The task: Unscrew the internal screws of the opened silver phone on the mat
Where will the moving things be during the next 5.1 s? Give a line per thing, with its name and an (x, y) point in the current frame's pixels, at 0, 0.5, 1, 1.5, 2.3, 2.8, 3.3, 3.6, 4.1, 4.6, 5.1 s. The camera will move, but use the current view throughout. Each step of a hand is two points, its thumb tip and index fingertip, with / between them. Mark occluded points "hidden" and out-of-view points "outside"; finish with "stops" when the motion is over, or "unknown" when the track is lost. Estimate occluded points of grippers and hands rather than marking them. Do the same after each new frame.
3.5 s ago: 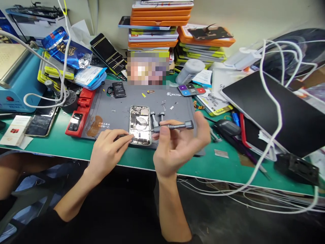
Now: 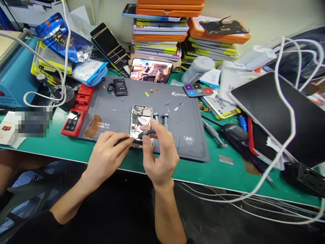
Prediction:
gray precision screwdriver: (146, 133) (148, 132) (150, 132) (159, 135) (157, 137) (156, 137) (154, 137) stops
left hand: (129, 144)/(133, 140) (127, 142)/(132, 139) (117, 136)/(114, 152) (134, 150)/(134, 148) (131, 152)/(138, 149) (131, 151)/(139, 149) (131, 152)/(137, 151) stops
right hand: (145, 139)/(152, 123) (146, 137)/(157, 121) (141, 138)/(158, 123) (162, 135)/(175, 119) (156, 139)/(170, 122) (156, 139)/(170, 122) (155, 139)/(168, 122) (155, 139)/(168, 121) (154, 139)/(166, 121) stops

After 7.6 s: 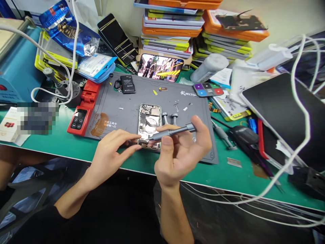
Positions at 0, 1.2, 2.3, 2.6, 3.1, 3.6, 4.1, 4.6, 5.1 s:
gray precision screwdriver: (169, 134) (170, 135) (167, 135) (167, 136) (171, 134) (157, 130) (151, 134) (162, 132) (177, 134)
left hand: (140, 146)/(141, 139) (140, 150)/(144, 147) (139, 152)/(145, 154) (140, 152)/(145, 154) (132, 139)/(131, 144) (132, 140)/(132, 144) (132, 141)/(132, 143) (119, 116)/(120, 112) (115, 106)/(114, 112)
right hand: (162, 138)/(193, 117) (166, 141)/(195, 119) (165, 140)/(187, 118) (167, 139)/(187, 117) (161, 139)/(190, 123) (150, 138)/(170, 121) (152, 141)/(159, 126) (151, 138)/(172, 125) (171, 139)/(201, 123)

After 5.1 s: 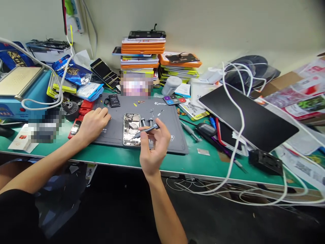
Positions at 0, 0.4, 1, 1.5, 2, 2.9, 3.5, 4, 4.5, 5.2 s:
gray precision screwdriver: (145, 130) (145, 130) (148, 130) (142, 109) (151, 103) (148, 106) (144, 110) (139, 115) (135, 119) (135, 119)
tiny silver metal bracket: hidden hidden (112, 123) (115, 130) (126, 129) hidden hidden hidden hidden hidden
left hand: (107, 117)/(107, 123) (109, 118)/(107, 117) (112, 122)/(110, 122) (114, 131)/(111, 129) (124, 130)/(123, 132) (125, 136)/(126, 136) (126, 135)/(127, 136) stops
right hand: (143, 134)/(156, 120) (142, 134)/(154, 120) (146, 133)/(159, 119) (141, 112)/(144, 95) (150, 105)/(156, 88) (146, 107)/(151, 93) (143, 113)/(146, 97) (139, 119)/(139, 103) (138, 122)/(134, 108) (137, 122)/(134, 108)

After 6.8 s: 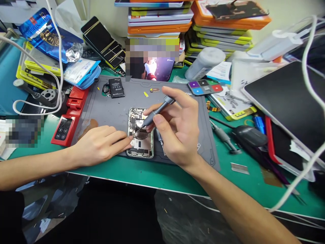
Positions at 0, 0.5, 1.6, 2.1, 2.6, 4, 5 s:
gray precision screwdriver: (155, 114) (154, 115) (129, 123) (124, 123) (127, 120) (163, 107) (156, 119)
left hand: (129, 146)/(132, 141) (128, 146)/(132, 143) (138, 165)/(129, 144) (136, 159)/(125, 145) (138, 149)/(123, 141) (130, 137)/(131, 131) (135, 139)/(134, 131)
right hand: (156, 119)/(161, 91) (157, 119)/(160, 91) (132, 127)/(129, 131) (128, 130)/(124, 132) (131, 126)/(127, 125) (169, 103)/(171, 87) (152, 122)/(159, 95)

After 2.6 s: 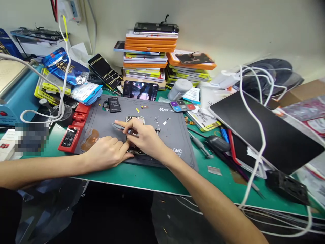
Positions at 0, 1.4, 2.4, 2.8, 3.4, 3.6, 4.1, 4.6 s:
gray precision screwdriver: (125, 130) (152, 121) (147, 130) stops
left hand: (134, 155)/(122, 149) (128, 145)/(128, 140) (131, 146)/(131, 140) stops
right hand: (128, 135)/(125, 135) (156, 118)/(157, 108) (144, 132)/(149, 113) stops

